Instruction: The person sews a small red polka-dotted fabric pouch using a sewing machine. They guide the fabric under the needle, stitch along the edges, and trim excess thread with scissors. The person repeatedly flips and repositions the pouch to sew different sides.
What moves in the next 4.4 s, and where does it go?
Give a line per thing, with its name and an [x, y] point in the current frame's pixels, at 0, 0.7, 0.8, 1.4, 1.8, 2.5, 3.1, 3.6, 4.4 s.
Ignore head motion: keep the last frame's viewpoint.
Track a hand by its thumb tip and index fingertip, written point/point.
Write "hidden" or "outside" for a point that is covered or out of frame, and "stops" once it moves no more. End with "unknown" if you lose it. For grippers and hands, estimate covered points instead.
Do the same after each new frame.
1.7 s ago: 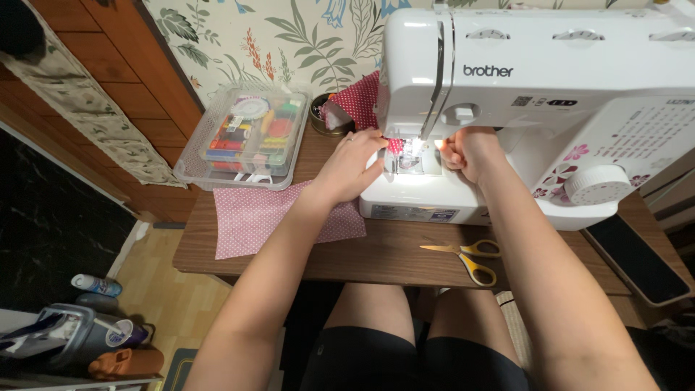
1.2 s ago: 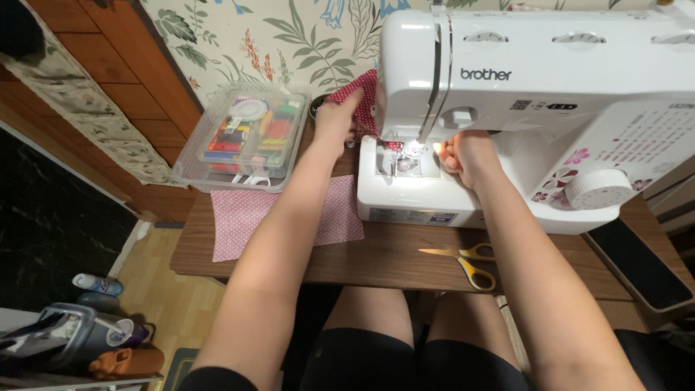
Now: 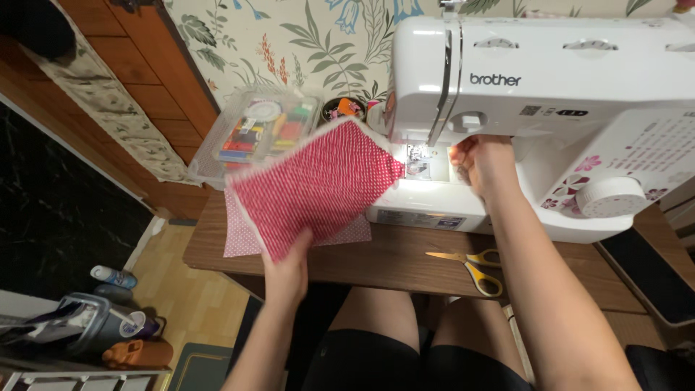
red polka-dot fabric with white quilted backing: [313, 185] [330, 197] [328, 190] [304, 210] [346, 232] [386, 240] [377, 233] [379, 222] [373, 227]
left hand: [308, 235]/[289, 210] [279, 238]/[276, 235] [274, 229]/[271, 226] [251, 197]/[247, 191] [313, 190]/[329, 164] [414, 212]/[403, 175] [406, 197]/[393, 144] [404, 190]/[396, 160] [402, 197]/[396, 155]
right hand: [475, 127]/[463, 137] [393, 169]/[368, 143] [383, 170]/[372, 153] [383, 226]/[374, 206] [410, 233]/[405, 213] [459, 142]/[456, 133] [429, 189]/[428, 178] [424, 177]/[428, 164] [408, 166]/[420, 172]

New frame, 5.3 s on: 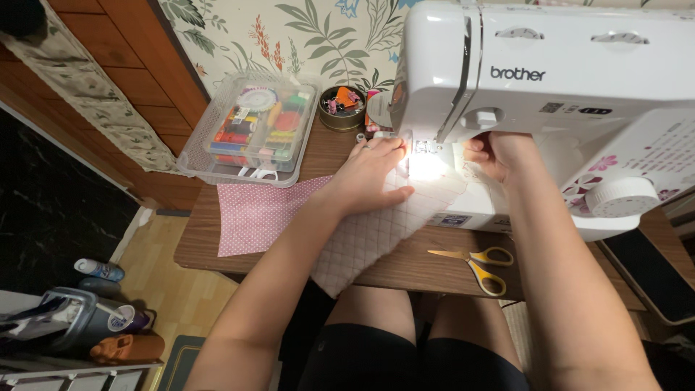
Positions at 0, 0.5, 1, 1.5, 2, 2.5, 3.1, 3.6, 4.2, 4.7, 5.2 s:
red polka-dot fabric with white quilted backing: [377, 222] [378, 218] [360, 206] [358, 207] [359, 205] [358, 196] [358, 191] [360, 184] [364, 177] [364, 173] [365, 168]
left hand: [407, 193]/[402, 146] [407, 191]/[403, 147] [406, 246]/[403, 177] [401, 243]/[403, 176] [402, 239]/[401, 178] [401, 233]/[408, 190] [402, 226]/[407, 191] [401, 223]/[407, 189] [400, 216]/[404, 185] [401, 214]/[403, 181] [401, 212]/[404, 175]
right hand: [483, 115]/[480, 119] [465, 134]/[456, 140] [428, 222]/[425, 179] [427, 222]/[426, 179] [425, 221]/[423, 182] [425, 224]/[417, 188] stops

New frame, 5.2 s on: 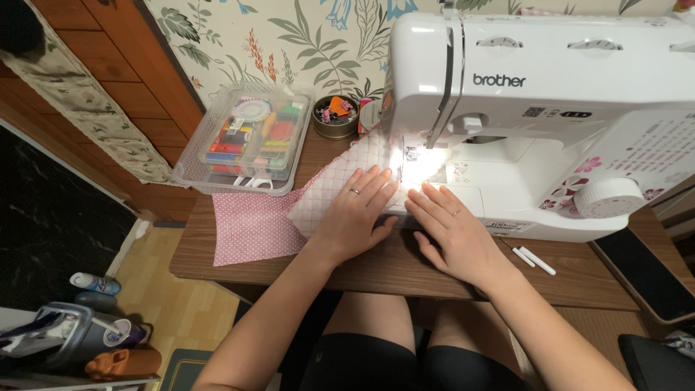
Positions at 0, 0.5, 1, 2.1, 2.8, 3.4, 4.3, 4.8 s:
red polka-dot fabric with white quilted backing: [356, 179] [356, 176] [353, 174] [349, 163] [354, 165] [344, 175] [375, 215] [362, 212]
left hand: [393, 221]/[395, 185] [391, 212]/[394, 180] [386, 202]/[394, 184] [380, 185]/[390, 169] [364, 133]/[346, 127] [337, 144]/[339, 136] [340, 185]/[339, 169] [357, 223]/[342, 198]
right hand: [419, 234]/[408, 200] [418, 234]/[408, 200] [417, 236]/[407, 201] [472, 135]/[469, 150] [454, 132]/[447, 141] [468, 121]/[460, 134] [403, 195]/[400, 165] [390, 165]/[397, 155]

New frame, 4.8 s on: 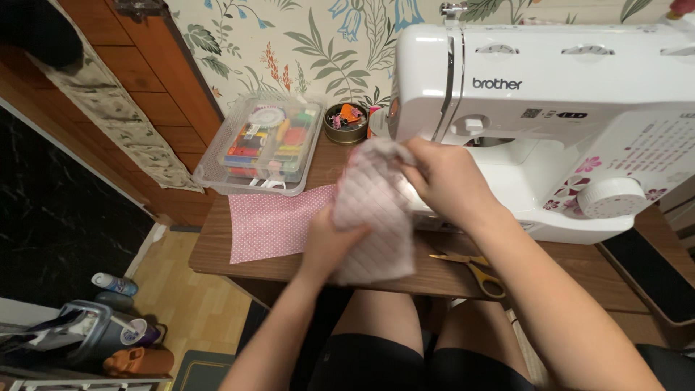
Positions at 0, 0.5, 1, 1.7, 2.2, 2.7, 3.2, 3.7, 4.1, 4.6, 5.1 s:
red polka-dot fabric with white quilted backing: [372, 212] [365, 204] [368, 195] [368, 175] [366, 172] [366, 160] stops
left hand: [368, 223]/[354, 199] [315, 156]/[322, 155] [327, 194]/[342, 182] [406, 204]/[403, 175] [404, 200]/[399, 172] [404, 185]/[400, 159] stops
right hand: [401, 167]/[408, 158] [415, 239]/[406, 215] [441, 228]/[423, 203] [480, 137]/[466, 142] [478, 121]/[468, 128] [476, 123]/[467, 128] [476, 124]/[467, 133] [474, 125]/[464, 137] [469, 128]/[463, 134] [458, 147]/[454, 149] [458, 152]/[453, 149]

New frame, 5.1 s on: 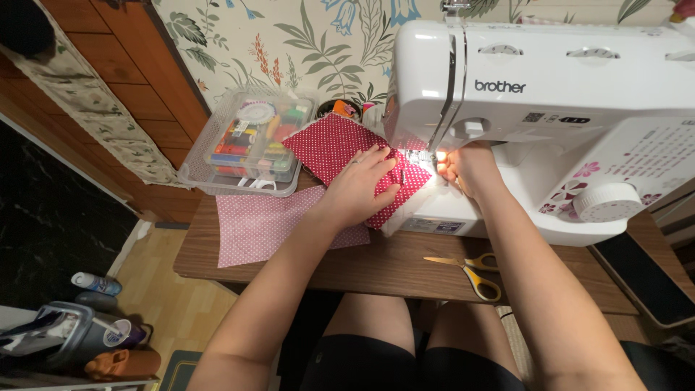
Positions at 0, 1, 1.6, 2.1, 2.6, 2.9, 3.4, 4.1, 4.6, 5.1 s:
red polka-dot fabric with white quilted backing: [355, 160] [350, 160] [351, 151] [354, 145] [355, 139] [352, 137] [352, 131] [350, 125] stops
left hand: [396, 186]/[394, 160] [390, 191]/[394, 167] [385, 186]/[394, 171] [395, 199]/[393, 186] [390, 190]/[392, 174] [391, 186]/[390, 174] [394, 178]/[391, 165] [391, 166]/[387, 151] [359, 138]/[339, 145] [345, 129]/[343, 123]
right hand: [449, 151]/[444, 148] [426, 204]/[419, 184] [426, 218]/[410, 190] [425, 217]/[411, 190] [425, 217]/[412, 191] [426, 216]/[414, 194] [465, 158]/[455, 160] [464, 135]/[451, 155] [459, 152]/[450, 156] [465, 122]/[458, 139]

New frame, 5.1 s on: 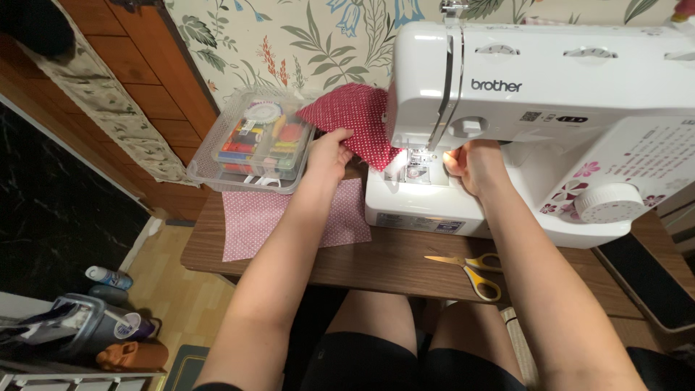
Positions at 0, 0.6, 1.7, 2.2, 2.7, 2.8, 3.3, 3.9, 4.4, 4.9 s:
red polka-dot fabric with white quilted backing: [354, 122] [318, 147] [352, 246] [335, 206] [339, 203] [339, 203] [336, 201] stops
left hand: [348, 131]/[347, 125] [315, 170]/[322, 153] [362, 193]/[374, 177] [391, 201]/[392, 176] [400, 193]/[394, 169] [399, 193]/[394, 169] [396, 187]/[391, 163] stops
right hand: [466, 124]/[459, 141] [468, 147]/[462, 152] [424, 231]/[402, 203] [418, 210]/[408, 188] [476, 130]/[465, 137] [474, 126]/[463, 139] [475, 118]/[466, 135] [464, 128]/[463, 141] [459, 140]/[458, 147] [440, 176]/[441, 170]

